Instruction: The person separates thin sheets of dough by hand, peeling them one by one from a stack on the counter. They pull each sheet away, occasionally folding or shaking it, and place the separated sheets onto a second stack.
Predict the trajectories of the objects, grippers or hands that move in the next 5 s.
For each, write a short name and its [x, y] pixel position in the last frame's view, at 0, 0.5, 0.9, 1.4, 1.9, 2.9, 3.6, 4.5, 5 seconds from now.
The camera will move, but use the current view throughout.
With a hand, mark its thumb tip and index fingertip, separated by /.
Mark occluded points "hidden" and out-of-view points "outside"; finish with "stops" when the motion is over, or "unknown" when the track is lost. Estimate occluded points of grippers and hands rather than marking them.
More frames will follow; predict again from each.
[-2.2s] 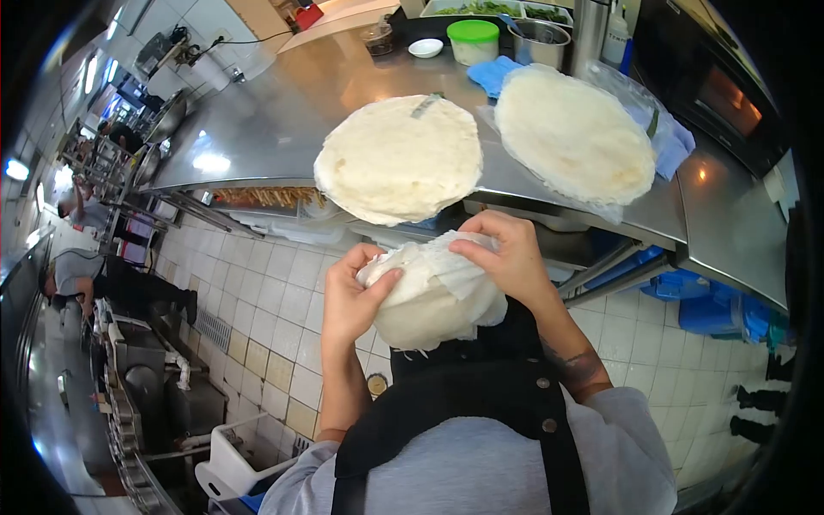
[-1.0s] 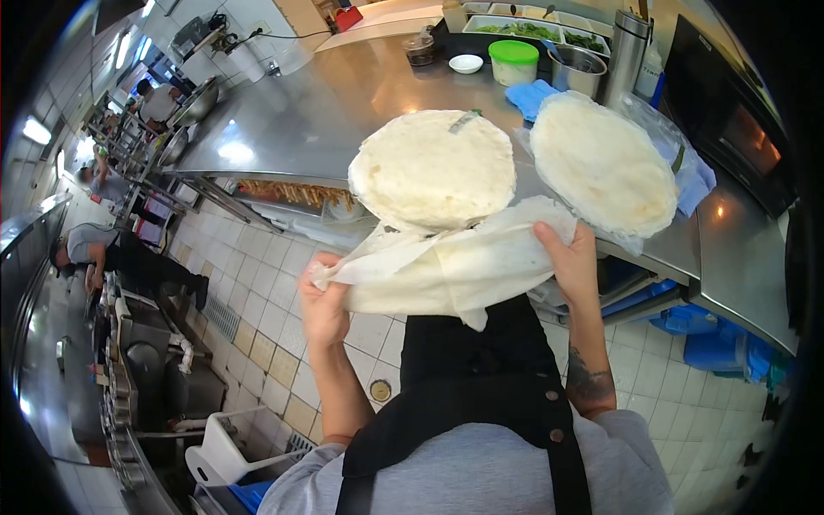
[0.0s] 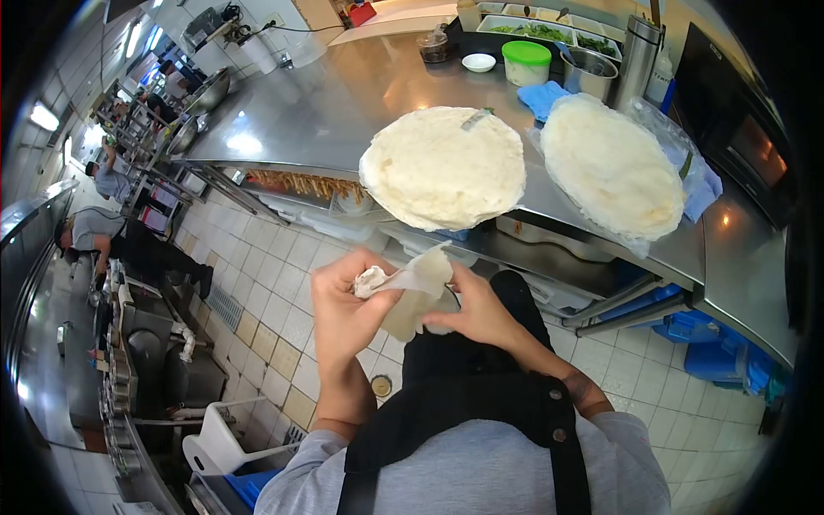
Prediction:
thin round dough sheet: [431, 299] [482, 284] [551, 253] [577, 142] [613, 165] [604, 166] stops
thin dough sheet with a dark speck: [409, 291] [345, 249] [304, 305] [333, 309] [335, 318] [430, 112] [468, 185] [476, 205] [486, 203]
left hand: [396, 283]/[392, 281] [271, 255]/[273, 250] [252, 289]/[255, 288] [275, 293]/[277, 295] [289, 293]/[288, 300] [392, 63]/[376, 52] [425, 215]/[435, 216] [457, 255]/[455, 237] [468, 207]/[468, 196]
right hand: [425, 317]/[434, 276] [510, 238]/[513, 234] [559, 244]/[554, 242] [628, 78]/[614, 92] [658, 162]/[662, 139] [474, 45]/[464, 28] [450, 228]/[448, 208] [517, 192]/[512, 180] [476, 217]/[481, 196]

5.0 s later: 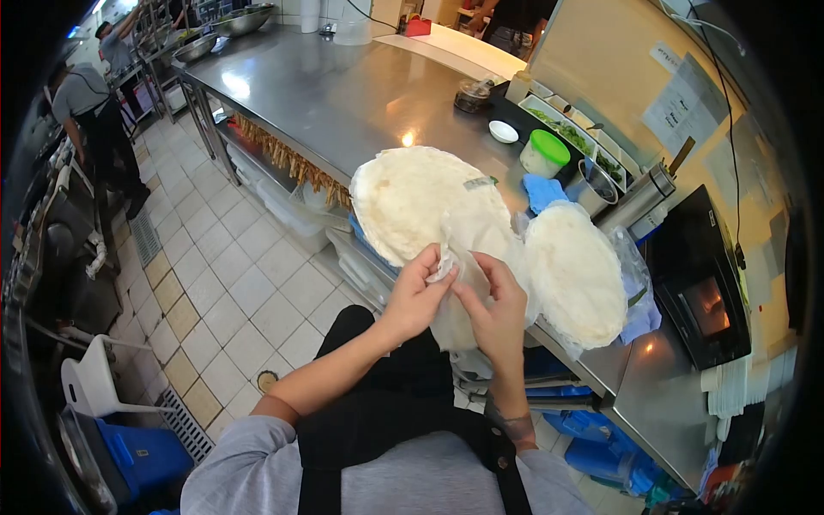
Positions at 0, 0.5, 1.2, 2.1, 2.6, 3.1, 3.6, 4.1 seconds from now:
thin round dough sheet: hidden hidden hidden hidden hidden [428, 345] [444, 315] [457, 311]
thin dough sheet with a dark speck: [474, 270] [432, 286] [391, 328] [433, 328] [406, 342] [387, 334] [339, 304] [301, 292]
left hand: [455, 267]/[458, 256] [358, 258]/[360, 261] [398, 286]/[399, 285] [409, 333]/[407, 325] [412, 311]/[412, 314] [381, 317]/[372, 305] [303, 270]/[299, 267] [233, 243]/[234, 243]
right hand: [461, 280]/[472, 262] [524, 255]/[517, 258] [428, 318]/[434, 288] [456, 286]/[455, 291] [431, 347]/[435, 307] [430, 321]/[436, 318] [486, 307]/[486, 310] [532, 291]/[530, 302]

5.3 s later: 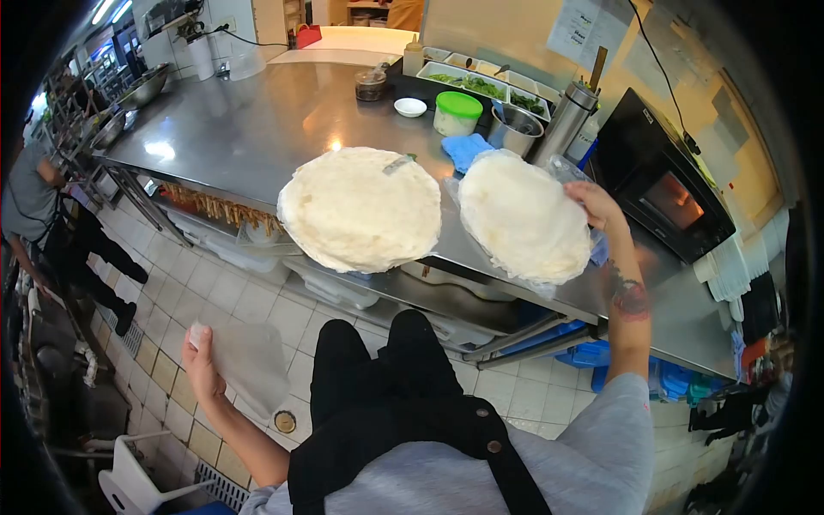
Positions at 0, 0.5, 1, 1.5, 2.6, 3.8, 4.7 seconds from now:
thin dough sheet with a dark speck: [245, 364] [245, 360] [251, 363] [270, 363] [237, 398] [216, 402] [224, 397]
left hand: [205, 328]/[205, 323] [211, 323]/[210, 316] [211, 331]/[209, 325] [229, 319]/[227, 322] [209, 363]/[210, 362] [205, 369]/[206, 373] [213, 364]/[214, 367]
right hand: [566, 184]/[561, 185] [577, 226]/[578, 205] [589, 241]/[586, 222] [579, 213]/[579, 191] [499, 164]/[502, 158] [493, 172]/[490, 165] [496, 170]/[498, 164]

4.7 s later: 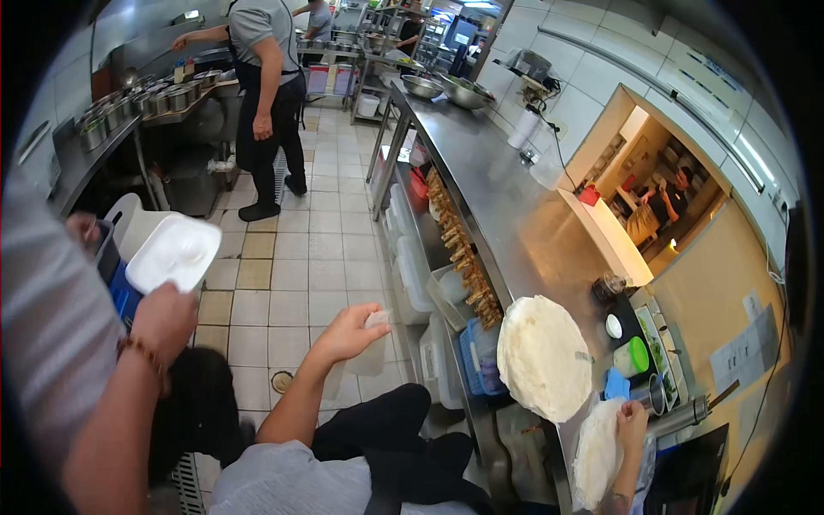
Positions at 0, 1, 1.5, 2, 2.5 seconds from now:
thin dough sheet with a dark speck: [360, 350] [400, 354] [483, 416] [552, 473] [636, 455]
left hand: [388, 329]/[382, 329] [423, 338]/[416, 337] [490, 429]/[493, 416] [581, 476]/[592, 464] [649, 420]/[660, 413]
right hand: [622, 413]/[626, 411] [610, 447]/[635, 426] [532, 465]/[584, 409] [543, 512]/[541, 484] [671, 471]/[675, 468]

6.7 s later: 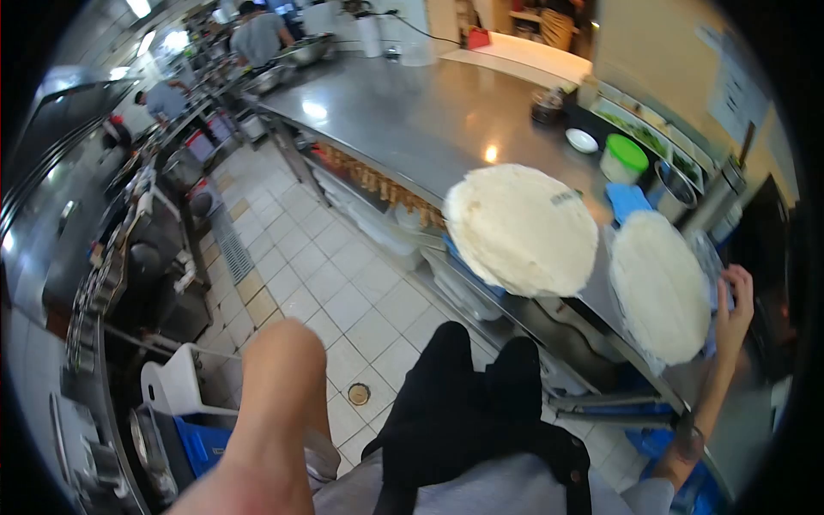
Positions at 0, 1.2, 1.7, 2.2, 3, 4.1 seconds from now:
batch of dough sheets with a green strip: [520, 229] [534, 218] [526, 219] [525, 203] [544, 191] [622, 110]
right hand: [724, 285]/[727, 278] [542, 263]/[543, 256] [525, 241]/[535, 248] [563, 211]/[570, 229] [593, 172]/[593, 186] [684, 42]/[688, 39]

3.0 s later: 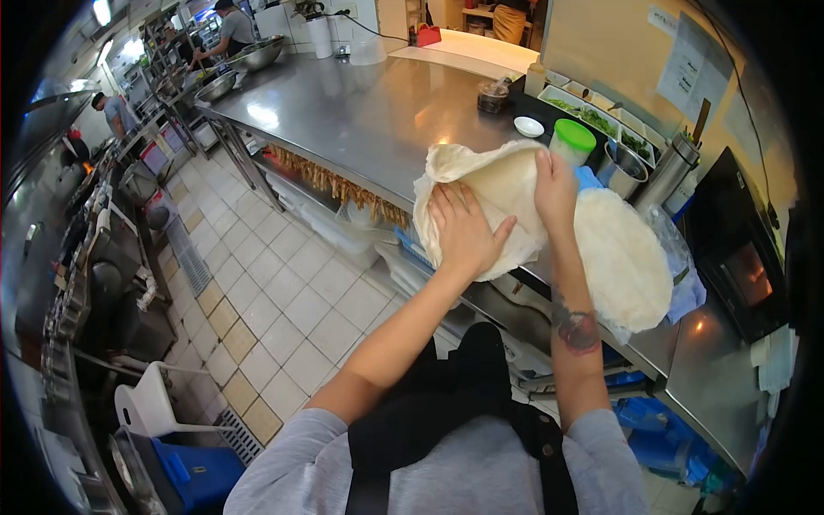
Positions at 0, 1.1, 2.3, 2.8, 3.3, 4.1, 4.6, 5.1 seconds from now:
batch of dough sheets with a green strip: [489, 174] [566, 92] [486, 221] [483, 218] [500, 227] stops
left hand: [510, 221]/[458, 183] [513, 227]/[466, 186] [417, 201]/[451, 193] [459, 274]/[472, 272] [459, 270]/[458, 268] [476, 283]/[473, 276] [471, 282]/[470, 273] [468, 281]/[464, 267]
right hand: [538, 151]/[540, 165] [628, 23]/[634, 20] [466, 286]/[458, 253] [492, 288]/[492, 280] [486, 305]/[492, 287] [490, 286]/[486, 276] [496, 283]/[488, 266] [489, 265]/[489, 270]

